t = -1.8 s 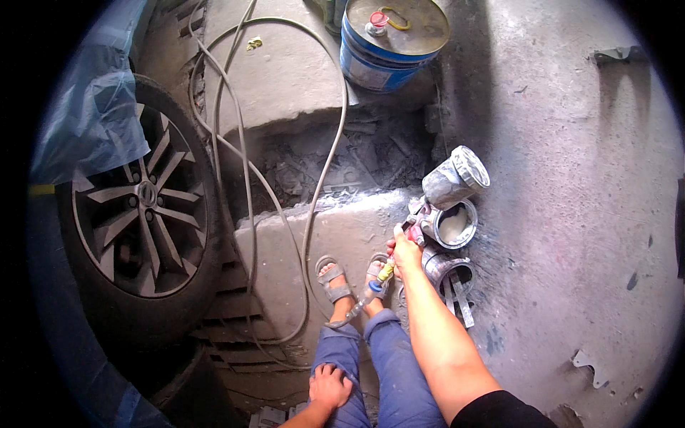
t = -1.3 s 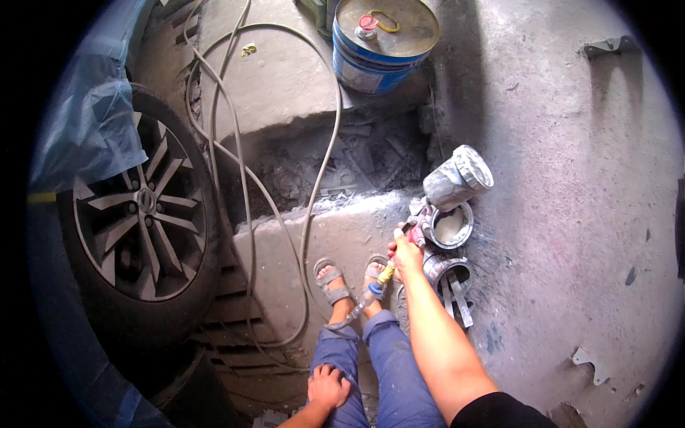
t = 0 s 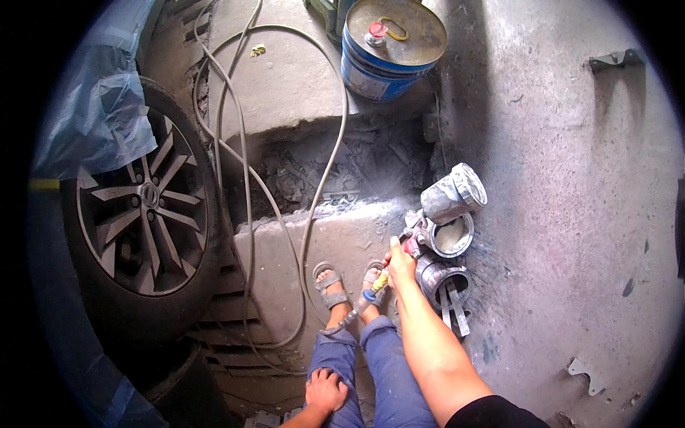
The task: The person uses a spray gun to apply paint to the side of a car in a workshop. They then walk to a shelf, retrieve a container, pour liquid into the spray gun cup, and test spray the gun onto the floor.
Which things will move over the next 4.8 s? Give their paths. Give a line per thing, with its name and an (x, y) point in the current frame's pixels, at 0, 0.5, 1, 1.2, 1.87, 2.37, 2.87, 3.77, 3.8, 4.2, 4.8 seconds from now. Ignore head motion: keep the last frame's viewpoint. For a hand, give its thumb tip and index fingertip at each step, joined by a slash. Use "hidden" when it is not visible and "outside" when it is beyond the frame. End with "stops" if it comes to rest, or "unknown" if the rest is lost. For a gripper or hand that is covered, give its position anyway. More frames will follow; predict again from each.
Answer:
spray gun with metal cup: (425, 216) (426, 217) (426, 219) (426, 220) (449, 230) (431, 214) (423, 214) (408, 277) (404, 280) (396, 284) (393, 320)
round spray gun cup lid: (470, 185) (469, 185) (471, 189) (470, 191) (512, 220) (477, 183) (465, 183) (436, 280) (428, 283) (502, 305) (484, 331)
left hand: (343, 385)/(338, 376) (343, 385)/(338, 377) (342, 385)/(337, 376) (342, 384)/(337, 377) (340, 385)/(335, 377) (343, 384)/(338, 376) (343, 384)/(337, 377) (396, 305)/(387, 266) (390, 305)/(386, 269) (379, 299)/(371, 267) (375, 334)/(387, 307)
right hand: (395, 237)/(393, 247) (395, 240)/(393, 248) (395, 242)/(391, 252) (393, 244)/(392, 250) (394, 256)/(398, 242) (397, 234)/(394, 246) (391, 236)/(387, 248) (376, 317)/(385, 292) (386, 319)/(394, 292) (490, 319)/(515, 281) (464, 354)/(489, 312)

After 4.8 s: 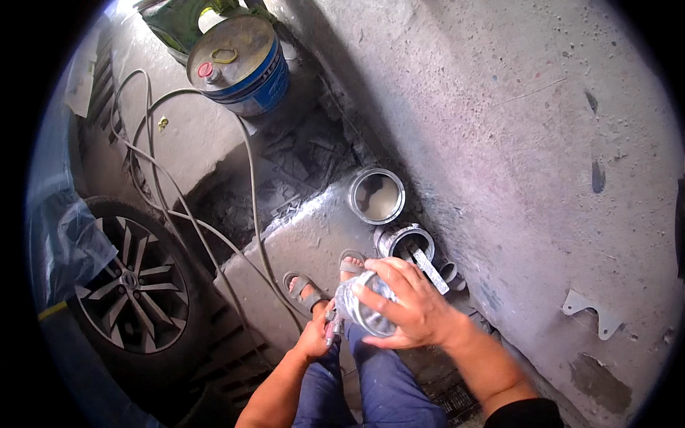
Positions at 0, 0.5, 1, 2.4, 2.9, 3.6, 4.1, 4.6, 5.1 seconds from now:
spray gun with metal cup: (345, 307) (338, 290) (320, 291) (333, 224) (328, 225) (282, 268) (298, 285) (314, 285) (286, 285)
round spray gun cup lid: (377, 305) (399, 280) (451, 267) (447, 272) (441, 271) (423, 267) (398, 257) (393, 257) (397, 275)
left hand: (333, 325)/(332, 296) (324, 313)/(309, 284) (308, 312)/(309, 294) (317, 279)/(312, 244) (312, 280)/(306, 247) (302, 295)/(296, 298) (303, 312)/(305, 298) (308, 312)/(286, 290) (296, 315)/(287, 304)
right hand: (371, 333)/(361, 284) (367, 301)/(395, 248) (482, 277)/(455, 221) (474, 273)/(454, 245) (467, 272)/(448, 245) (453, 265)/(429, 239) (431, 251)/(401, 227) (423, 249)/(392, 227) (432, 271)/(397, 244)

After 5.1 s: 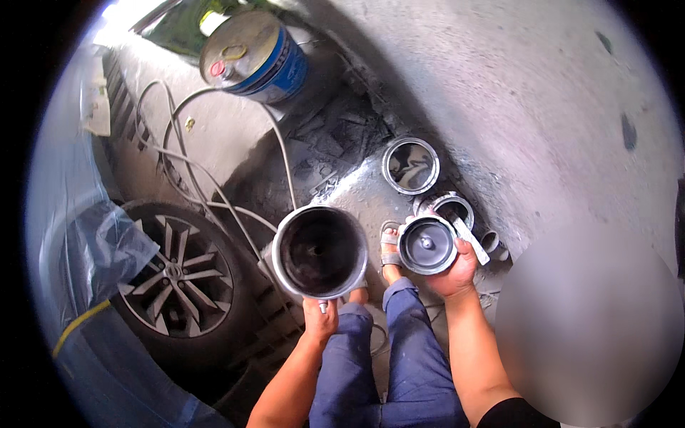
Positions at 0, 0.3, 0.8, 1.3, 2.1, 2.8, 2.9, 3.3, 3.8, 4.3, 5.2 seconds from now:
spray gun with metal cup: (320, 261) (308, 245) (430, 326) (464, 376) (460, 363) (450, 369) (446, 372) (433, 382) (434, 381) stops
round spray gun cup lid: (427, 245) (431, 280) (453, 365) (441, 385) (441, 372) (446, 369) (443, 371) (441, 373) (437, 377) (433, 381) hidden
white rectangular can with yellow label: hidden hidden hidden outside (432, 406) (453, 416) (454, 421) outside outside (437, 412) (422, 398)
left hand: (331, 291)/(322, 280) (342, 286)/(338, 293) (423, 359)/(417, 357) (442, 389)/(441, 385) (445, 372)/(446, 369) (447, 367)/(449, 366) (446, 368)/(447, 367) (439, 373)/(439, 370) (438, 374)/(437, 370) (438, 377)/(439, 376) (439, 381)/(444, 378)
right hand: (462, 239)/(427, 213) (462, 282)/(441, 263) (465, 374)/(463, 350) (444, 407)/(443, 399) (423, 403)/(426, 412) (436, 423)/(449, 415) (438, 427)/(449, 417) outside/(437, 421) outside/(436, 420) (425, 418)/(433, 416) (421, 402)/(420, 409)

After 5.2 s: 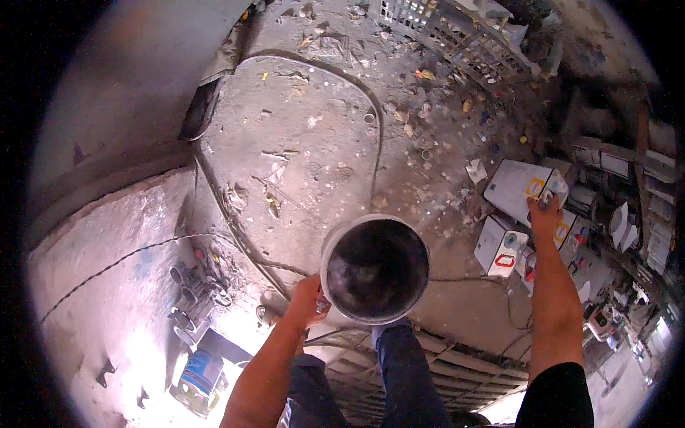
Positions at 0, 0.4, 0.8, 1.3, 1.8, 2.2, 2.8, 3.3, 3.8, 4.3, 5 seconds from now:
spray gun with metal cup: (360, 274) (346, 284) (257, 351) (193, 361) (198, 375) (194, 375) (201, 387) (204, 386) (181, 388) (181, 358) (193, 356)
round spray gun cup lid: hidden hidden hidden (133, 389) (143, 405) (141, 396) (162, 397) (170, 406) (155, 374) (154, 350) (166, 351)
left hand: (326, 301)/(329, 283) (322, 323)/(323, 309) (256, 382)/(256, 372) (208, 386)/(211, 382) (215, 397)/(218, 395) (211, 396)/(215, 395) (219, 402)/(221, 401) (221, 402)/(224, 401) (194, 403)/(194, 398) (252, 406)/(260, 401) (259, 405)/(267, 401)
right hand: (531, 200)/(556, 195) (420, 263)/(400, 273) (285, 350)/(260, 353) (140, 407)/(128, 371) (155, 414)/(141, 405) (153, 404)/(138, 392) (164, 401)/(157, 386) (176, 411)/(165, 398) (200, 403)/(194, 392) (201, 371)/(199, 365) (212, 364)/(214, 365)

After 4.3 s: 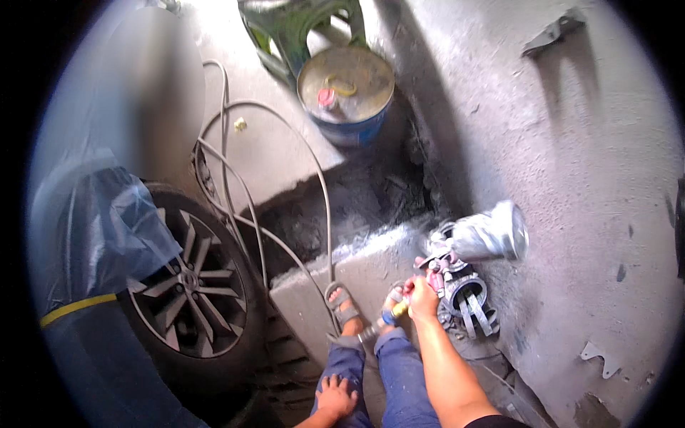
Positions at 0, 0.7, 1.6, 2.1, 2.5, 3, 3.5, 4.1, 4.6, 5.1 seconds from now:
spray gun with metal cup: (454, 248) (429, 245) (422, 240) (417, 243) (425, 250) (416, 242) (415, 239) (410, 240) (409, 242) (425, 237)
round spray gun cup lid: (513, 230) (484, 225) (459, 207) (453, 210) (480, 228) (455, 211) (451, 204) (447, 205) (447, 208) (465, 202)
right hand: (413, 279)/(418, 265) (396, 270)/(391, 267) (396, 267)/(397, 260) (390, 270)/(389, 267) (388, 274)/(385, 272) (388, 262)/(384, 268) (389, 258)/(387, 267) (384, 259)/(382, 269) (383, 262)/(382, 270) (401, 269)/(399, 266)

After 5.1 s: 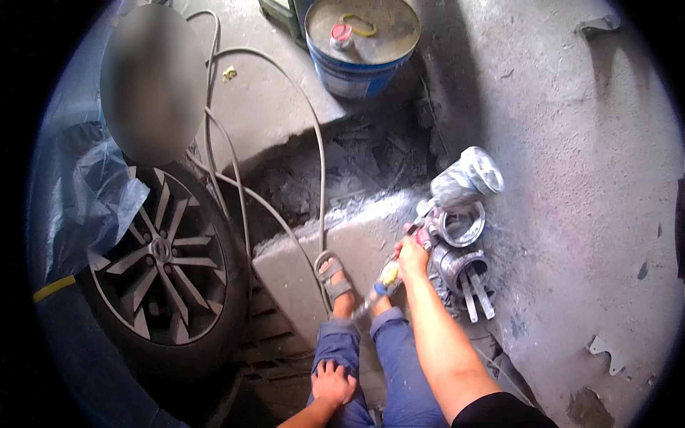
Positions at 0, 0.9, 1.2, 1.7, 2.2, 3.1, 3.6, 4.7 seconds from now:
spray gun with metal cup: (437, 204) (428, 206) (427, 209) (426, 219) (433, 240) (425, 279) (424, 313) (387, 238)
round spray gun cup lid: (484, 170) (473, 172) (474, 176) (476, 189) (487, 231) (515, 285) (533, 333) (503, 328)
left hand: (352, 378)/(343, 368) (353, 376)/(343, 369) (351, 377)/(341, 369) (351, 374)/(343, 361) (404, 285)/(394, 241) (394, 304)/(396, 270) (401, 322)/(420, 296) (356, 283)/(349, 243)
right hand: (407, 239)/(404, 235) (395, 228)/(392, 238) (393, 232)/(388, 243) (395, 240)/(391, 249) (391, 282)/(401, 261) (492, 295)/(524, 256) (519, 368)/(526, 365) (497, 336)/(510, 314)

